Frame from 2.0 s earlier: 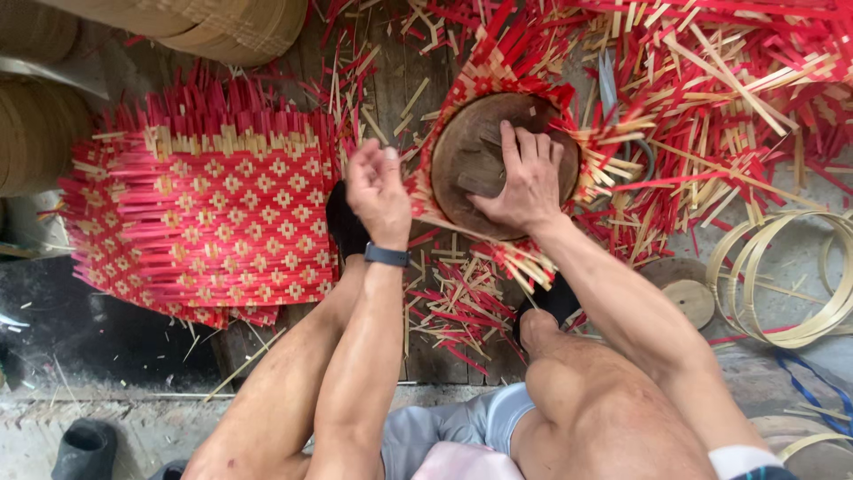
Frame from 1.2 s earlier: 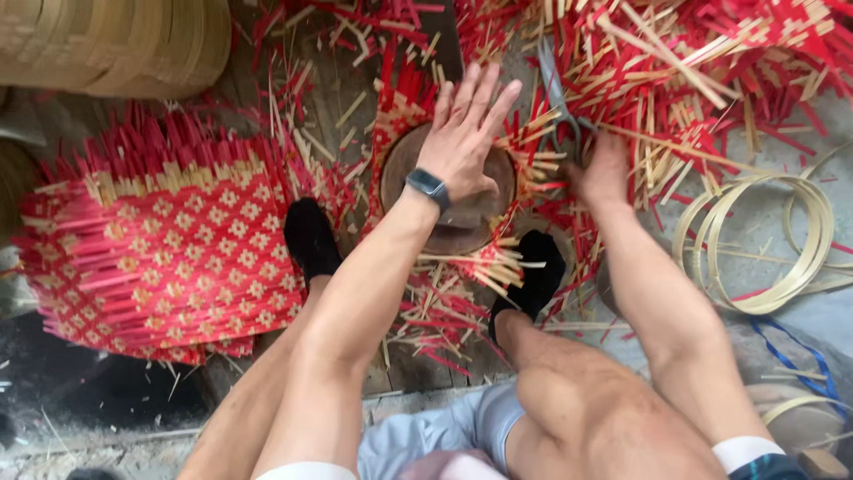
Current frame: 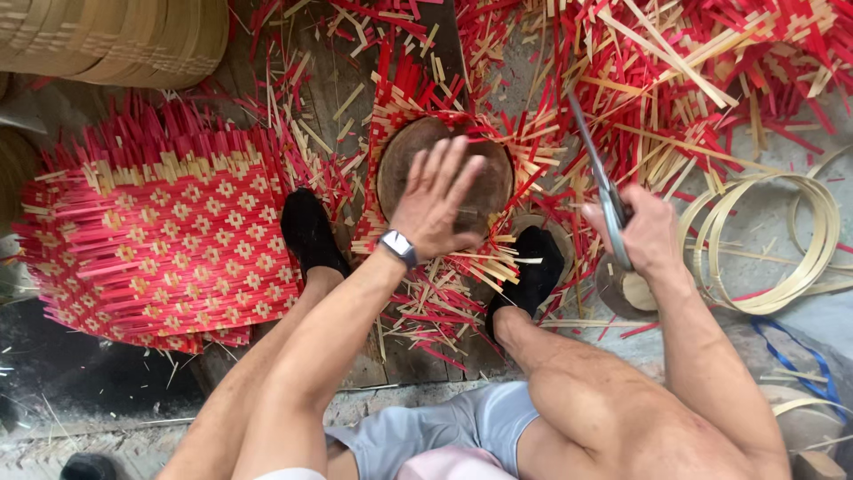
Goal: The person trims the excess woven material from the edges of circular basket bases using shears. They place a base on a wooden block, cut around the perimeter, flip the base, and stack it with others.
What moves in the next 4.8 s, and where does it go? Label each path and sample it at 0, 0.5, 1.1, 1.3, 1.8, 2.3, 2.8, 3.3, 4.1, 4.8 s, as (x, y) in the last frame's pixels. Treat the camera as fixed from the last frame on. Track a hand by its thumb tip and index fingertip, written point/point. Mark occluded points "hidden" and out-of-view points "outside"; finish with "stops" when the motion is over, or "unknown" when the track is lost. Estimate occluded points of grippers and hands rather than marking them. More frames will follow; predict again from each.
large metal shears: (604, 189) (546, 205) (563, 166) (557, 145) (530, 127) (525, 128) (537, 134) (538, 128) (530, 119) (558, 131)
dark round wooden mold: (444, 181) (449, 173) (453, 171) (453, 171) (460, 170) (455, 170) (456, 177) (458, 179) (455, 180) (452, 185)
round red woven basket base: (444, 179) (449, 173) (453, 171) (453, 171) (460, 170) (455, 170) (456, 176) (458, 178) (455, 180) (452, 185)
ragged red woven offcut strip: hidden hidden hidden hidden hidden (580, 106) (571, 124) (550, 136) (527, 147) (563, 146)
left hand: (468, 223)/(470, 153) (499, 202)/(456, 150) (496, 208)/(463, 152) (496, 209)/(467, 152) (486, 222)/(477, 159) (499, 177)/(448, 139) (492, 203)/(469, 148) (480, 221)/(483, 163) (472, 219)/(450, 145) (448, 230)/(463, 157)
right hand: (583, 216)/(611, 213) (542, 227)/(569, 226) (569, 175)/(594, 176) (553, 166)/(589, 142) (559, 141)/(576, 125) (555, 142)/(566, 124) (562, 151)/(574, 122) (590, 131)/(597, 134) (561, 131)/(570, 118) (565, 160)/(596, 126)

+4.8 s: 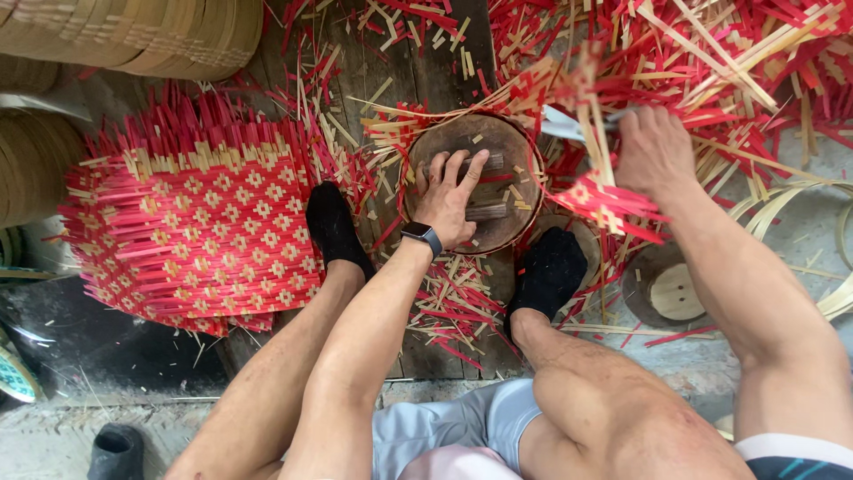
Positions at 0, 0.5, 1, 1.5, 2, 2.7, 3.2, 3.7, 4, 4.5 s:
large metal shears: (584, 128) (568, 137) (565, 141) (561, 139) (551, 148) (520, 137) (509, 135) (511, 135) (545, 114) (681, 91)
dark round wooden mold: (472, 181) (464, 182) (465, 187) (463, 189) (460, 190) stops
round red woven basket base: (472, 181) (464, 182) (465, 187) (463, 189) (460, 190) stops
ragged red woven offcut strip: (589, 144) (571, 149) (564, 151) (568, 160) (545, 167) (527, 174) (518, 177) (515, 191) (518, 193) hidden
left hand: (467, 226)/(484, 153) (491, 217)/(462, 146) (504, 177)/(440, 145) (503, 198)/(455, 145) (499, 210)/(455, 148) (485, 227)/(468, 155) (477, 227)/(484, 166) (474, 240)/(493, 178) (472, 199)/(466, 186) (521, 34)/(510, 26)
right hand: (590, 158)/(625, 124) (595, 153)/(609, 132) (589, 149)/(602, 127) (596, 149)/(602, 126) (587, 158)/(593, 135) (558, 152)/(572, 113) (545, 153)/(566, 126) (544, 162)/(568, 118) (572, 137)/(599, 125) (638, 146)/(688, 115)

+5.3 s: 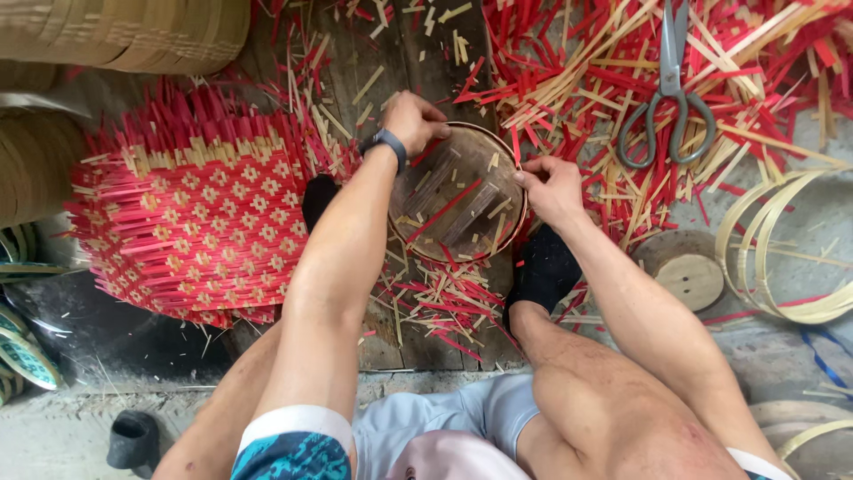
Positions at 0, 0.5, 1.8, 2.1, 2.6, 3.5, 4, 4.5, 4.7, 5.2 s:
dark round wooden mold: (456, 193) (454, 200) (490, 171) (546, 196) (434, 158) stops
round red woven basket base: (456, 193) (455, 200) (480, 158) (425, 138) (390, 128) outside outside outside hidden hidden
left hand: (442, 128)/(436, 116) (390, 192)/(385, 192) (451, 235)/(431, 202) (357, 172)/(369, 154) (307, 178)/(324, 161) (396, 113)/(410, 92) outside outside outside (316, 219)/(245, 206)
right hand: (518, 174)/(524, 169) (518, 212)/(522, 206) (512, 173)/(492, 164) (604, 185)/(549, 161) (522, 185)/(486, 196) (513, 218)/(519, 211) (515, 212)/(518, 208) (517, 214)/(520, 210) (519, 215)/(522, 212) (523, 220)/(528, 216)

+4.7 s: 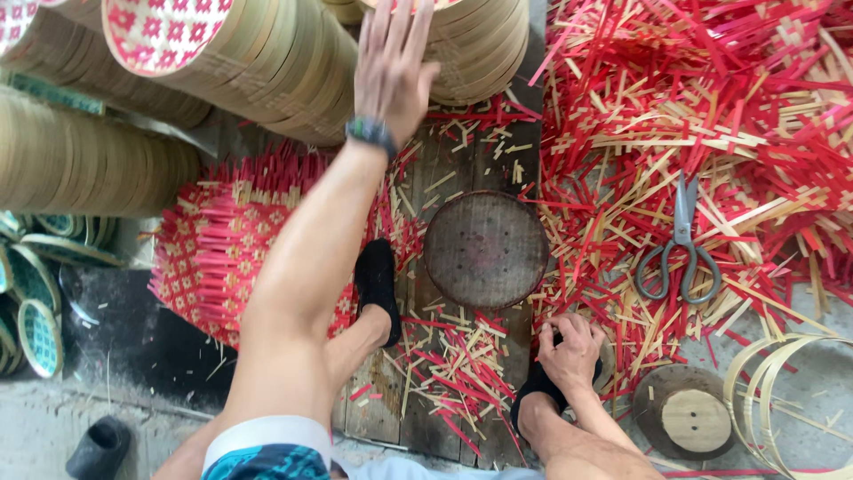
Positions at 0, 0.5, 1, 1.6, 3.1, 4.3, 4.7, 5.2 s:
square red woven mat: (260, 247) (281, 241) (274, 245) (293, 228) (501, 252) stops
thin bamboo hoop: hidden hidden hidden hidden (850, 441) (534, 460) (503, 328) (491, 295)
left hand: (427, 71)/(418, 10) (359, 278)/(303, 251) (349, 273)/(298, 248) (312, 261)/(311, 259) (396, 238)/(372, 222) (446, 257)/(449, 333) (397, 239)/(425, 255) (395, 208)/(398, 241)
right hand: (546, 324)/(550, 322) (549, 330)/(554, 327) (553, 329)/(558, 328) (553, 319)/(555, 314) (774, 458)/(792, 454) (468, 360)/(468, 358) (563, 276)/(560, 252) (618, 261)/(598, 238)

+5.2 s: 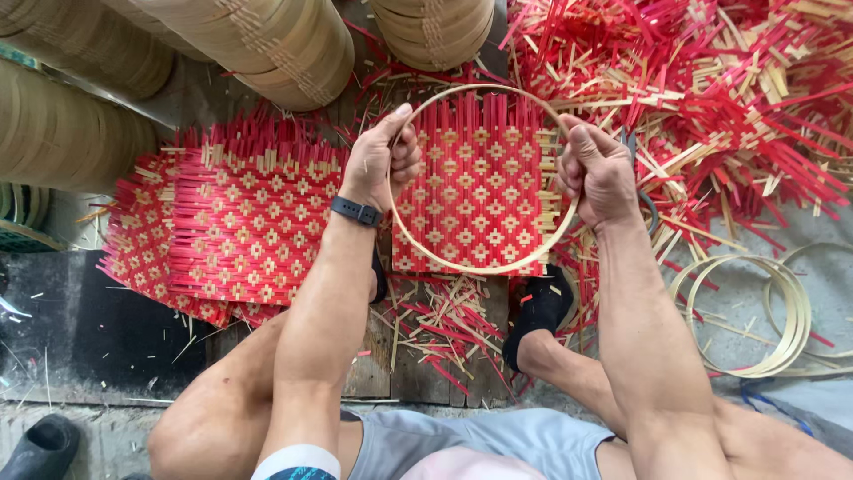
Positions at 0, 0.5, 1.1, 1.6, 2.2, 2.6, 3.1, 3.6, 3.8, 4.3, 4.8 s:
square red woven mat: (472, 184) (472, 184) (472, 184) (472, 184) (472, 184) (472, 184) (472, 184) (473, 197) (474, 192) (472, 198) (463, 202)
thin bamboo hoop: (482, 179) (471, 158) (463, 200) (463, 200) (463, 198) (462, 202) (464, 208) (473, 201) (475, 199) (474, 206) (463, 207)
left hand: (401, 107)/(403, 137) (380, 140)/(390, 161) (403, 200)/(397, 199) (404, 202)/(399, 204) (402, 200)/(399, 198) (403, 202)/(398, 204) (419, 189)/(409, 178) (464, 152)/(459, 148) (465, 149)/(458, 148) (470, 148)/(465, 153) (462, 147)/(458, 152)
right hand: (577, 131)/(559, 124) (555, 150)/(553, 134) (523, 193)/(523, 172) (522, 197)/(524, 184) (521, 190)/(525, 183) (520, 194)/(525, 189) (473, 227)/(483, 191) (442, 255)/(440, 226) (437, 253)/(438, 226) (485, 148)/(483, 149) (498, 151)/(502, 164)

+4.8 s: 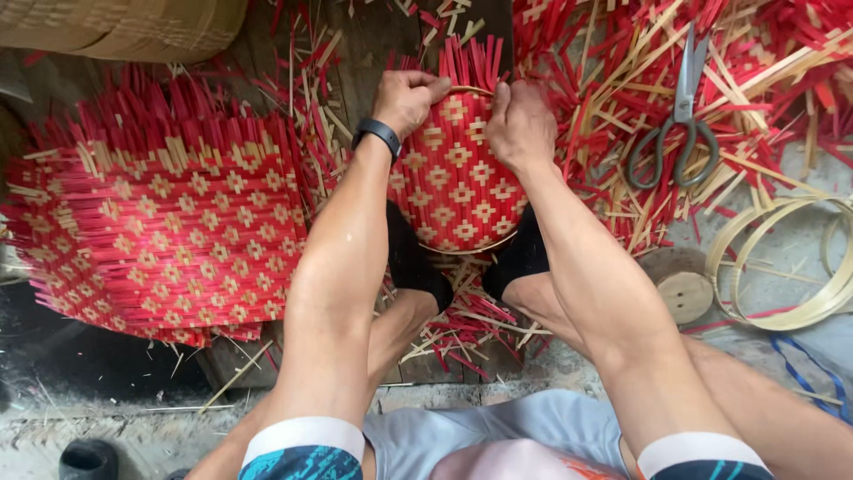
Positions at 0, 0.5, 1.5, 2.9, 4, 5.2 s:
square red woven mat: (456, 160) (462, 176) (461, 173) (487, 155) (479, 162) (477, 160)
thin bamboo hoop: (457, 169) (465, 179) (466, 178) (488, 162) (479, 167) (473, 165)
left hand: (447, 78)/(442, 84) (433, 96)/(406, 74) (383, 163)/(389, 199) (388, 155)/(396, 151) (387, 193)/(374, 183) (502, 194)/(478, 124)
right hand: (501, 84)/(506, 98) (431, 85)/(441, 87) (394, 123)/(455, 124) (576, 158)/(589, 151) (468, 214)/(469, 130) (649, 160)/(690, 135)

